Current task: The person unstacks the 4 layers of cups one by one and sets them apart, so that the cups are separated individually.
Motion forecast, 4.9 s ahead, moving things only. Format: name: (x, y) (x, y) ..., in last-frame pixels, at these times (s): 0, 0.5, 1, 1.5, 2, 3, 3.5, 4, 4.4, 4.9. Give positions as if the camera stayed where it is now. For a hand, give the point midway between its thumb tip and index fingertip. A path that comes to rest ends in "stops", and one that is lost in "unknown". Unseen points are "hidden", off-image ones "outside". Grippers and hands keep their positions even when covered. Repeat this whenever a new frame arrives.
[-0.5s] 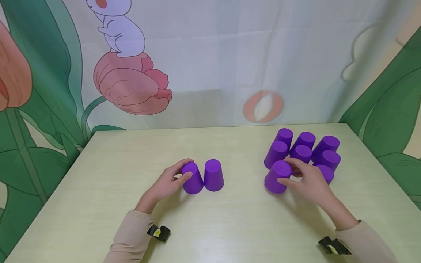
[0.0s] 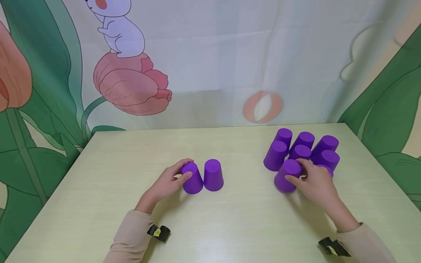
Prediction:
purple plastic cup: (213, 175) (213, 175) (213, 175) (213, 175) (213, 175) (216, 173) (241, 172) (262, 169) (263, 169) (281, 164)
right hand: (284, 166) (287, 166) (290, 161) (271, 157) (238, 159) (214, 164) (238, 162) (258, 160) (259, 161) (281, 155)

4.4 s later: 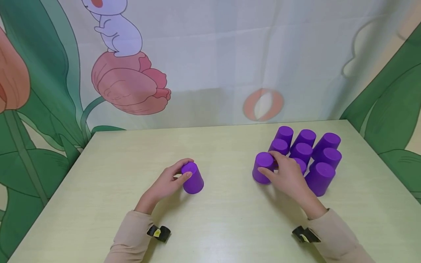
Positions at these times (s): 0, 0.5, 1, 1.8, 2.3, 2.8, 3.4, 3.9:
purple plastic cup: (263, 168) (282, 163) (316, 159) (374, 152) (358, 161) (354, 166) stops
purple plastic cup: (193, 178) (194, 178) (207, 179) (220, 175) (219, 174) (230, 171) (254, 165) (268, 167)
left hand: (195, 164) (196, 165) (207, 164) (219, 161) (220, 159) (230, 157) (253, 152) (268, 153)
right hand: (260, 159) (281, 154) (317, 149) (373, 142) (353, 151) (348, 156) stops

